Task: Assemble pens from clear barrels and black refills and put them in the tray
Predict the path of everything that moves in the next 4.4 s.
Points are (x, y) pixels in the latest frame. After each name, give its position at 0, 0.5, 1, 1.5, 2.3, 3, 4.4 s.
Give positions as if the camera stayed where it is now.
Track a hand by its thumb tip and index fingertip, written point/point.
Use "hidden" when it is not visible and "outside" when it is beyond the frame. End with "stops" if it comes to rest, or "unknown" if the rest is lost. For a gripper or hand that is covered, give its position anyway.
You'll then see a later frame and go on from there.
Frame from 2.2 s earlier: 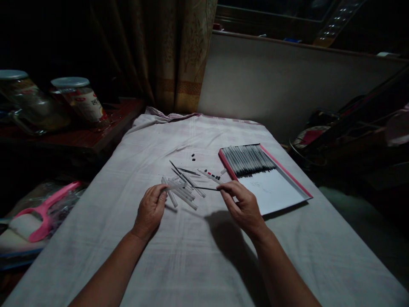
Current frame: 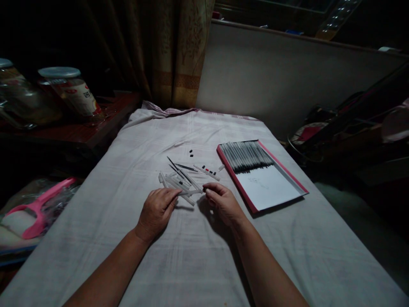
clear pen barrel: (188, 193) (187, 192) (188, 193) (189, 195) (188, 195) (190, 197) (221, 179)
left hand: (176, 199)/(181, 191) (176, 199)/(181, 192) (177, 199)/(181, 193) (178, 200)/(182, 195) (178, 200)/(182, 195) (179, 201)/(183, 196) (188, 168)/(187, 167)
right hand: (204, 191)/(204, 188) (202, 194)/(202, 190) (203, 194)/(200, 192) (204, 196)/(200, 193) (205, 199)/(201, 196) (204, 199)/(202, 204) (232, 183)/(229, 184)

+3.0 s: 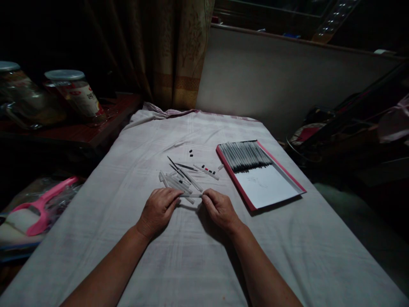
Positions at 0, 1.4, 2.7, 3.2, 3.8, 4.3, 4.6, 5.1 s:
clear pen barrel: (190, 195) (220, 178) (215, 176) (214, 180) (205, 185) (202, 194) (200, 193) (258, 151)
clear pen cap: hidden hidden hidden (181, 175) (188, 183) (191, 193) (190, 192) hidden
left hand: (179, 199)/(183, 194) (188, 167)/(187, 167) (178, 177)/(181, 176) (180, 179)/(182, 176) (186, 185)/(188, 184) (189, 194)/(192, 193) (189, 192)/(192, 192) (174, 177)/(174, 172)
right hand: (204, 197)/(202, 202) (230, 182)/(228, 182) (232, 181)/(230, 182) (229, 183)/(227, 183) (225, 186)/(221, 186) (213, 196)/(208, 198) (213, 195)/(207, 198) (255, 152)/(256, 153)

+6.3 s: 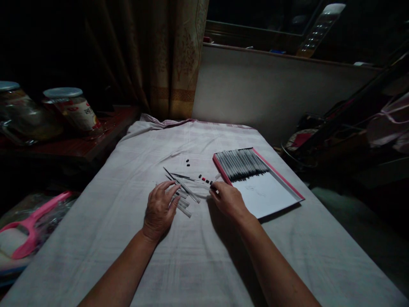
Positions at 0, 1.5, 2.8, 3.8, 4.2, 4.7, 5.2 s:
clear pen barrel: hidden (163, 188) (177, 192) (180, 195) (187, 200) stops
small black end plug: hidden (200, 177) (200, 177) (192, 191) (198, 201) (200, 201) (203, 202)
left hand: (177, 197)/(180, 186) (164, 194)/(168, 189) (171, 197)/(174, 192) (174, 199)/(178, 193) (178, 203)/(182, 197) (180, 206)/(184, 200) (180, 206)/(185, 200)
right hand: (211, 192)/(210, 191) (223, 189)/(219, 188) (206, 173)/(205, 175) (196, 193)/(189, 191) (199, 197)/(197, 206) (202, 204)/(199, 204) (203, 206)/(200, 202)

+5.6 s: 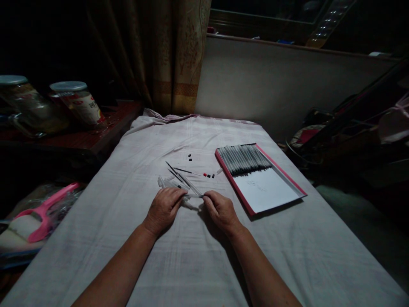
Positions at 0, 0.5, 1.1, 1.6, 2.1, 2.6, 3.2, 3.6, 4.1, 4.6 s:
clear pen barrel: (192, 196) (200, 196) (213, 196) (211, 194) (196, 199) (194, 200) (188, 201) (243, 154) (251, 154) hidden
clear pen cap: (219, 171) (219, 171) (221, 171) (196, 160) (177, 193) (180, 195) (180, 196) hidden hidden hidden
left hand: (182, 199)/(186, 193) (192, 200)/(197, 194) (225, 169)/(219, 166) (197, 163)/(198, 160) (178, 188)/(176, 189) (181, 190)/(180, 193) (182, 193)/(179, 195) (175, 186)/(175, 183) (170, 188)/(173, 184) (155, 184)/(160, 182)
right hand: (205, 199)/(201, 200) (210, 200)/(206, 198) (226, 196)/(222, 195) (225, 198)/(222, 196) (215, 205)/(210, 201) (209, 207)/(203, 202) (199, 207)/(192, 207) (249, 162)/(245, 160) (251, 157)/(250, 157) (197, 182)/(197, 184)

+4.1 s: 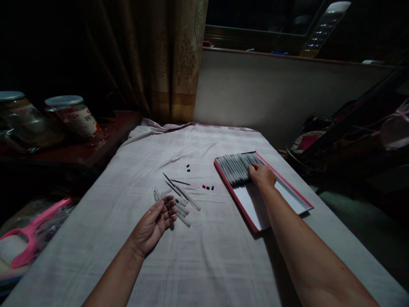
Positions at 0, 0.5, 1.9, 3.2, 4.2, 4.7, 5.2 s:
clear pen barrel: hidden hidden (184, 195) (161, 195) (178, 206) (182, 213) (185, 217)
black pen refill: (184, 183) (184, 183) (220, 204) hidden hidden hidden hidden
small black end plug: (188, 166) (188, 166) (188, 166) (186, 167) (193, 198) (194, 209) (196, 215)
left hand: (167, 204)/(170, 199) (151, 199)/(156, 198) (185, 198)/(188, 198) (155, 204)/(157, 198) (166, 214)/(170, 208) (170, 218)/(176, 213) (174, 222)/(180, 215)
right hand: (251, 167)/(251, 167) (195, 196)/(196, 198) (243, 203)/(239, 206) (189, 172)/(183, 168) (195, 202)/(191, 198) (196, 212)/(192, 211) (197, 214)/(196, 221)

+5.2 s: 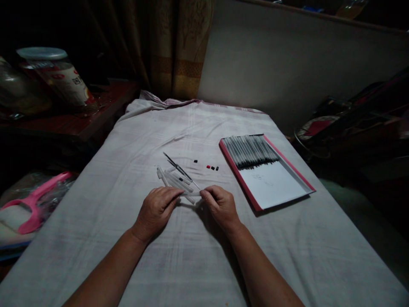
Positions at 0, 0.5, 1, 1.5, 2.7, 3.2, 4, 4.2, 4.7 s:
clear pen barrel: (190, 194) (190, 194) (192, 195) (192, 195) (203, 199) (212, 181) (214, 182) (211, 186) (207, 188)
clear pen cap: hidden hidden hidden hidden hidden hidden (187, 173) (187, 178) (189, 181)
left hand: (179, 198)/(184, 192) (180, 200)/(184, 194) (181, 200)/(185, 194) (181, 201)/(185, 195) (189, 204)/(197, 198) (188, 184)/(192, 176) (189, 170)/(185, 170) (190, 180)/(185, 174) (189, 183)/(185, 178)
right hand: (202, 191)/(201, 198) (203, 195)/(199, 191) (206, 197)/(202, 197) (206, 198)/(202, 196) (215, 200)/(215, 210) (234, 189)/(225, 194) (232, 191)/(227, 187) (229, 194)/(223, 189) (225, 196)/(218, 192)

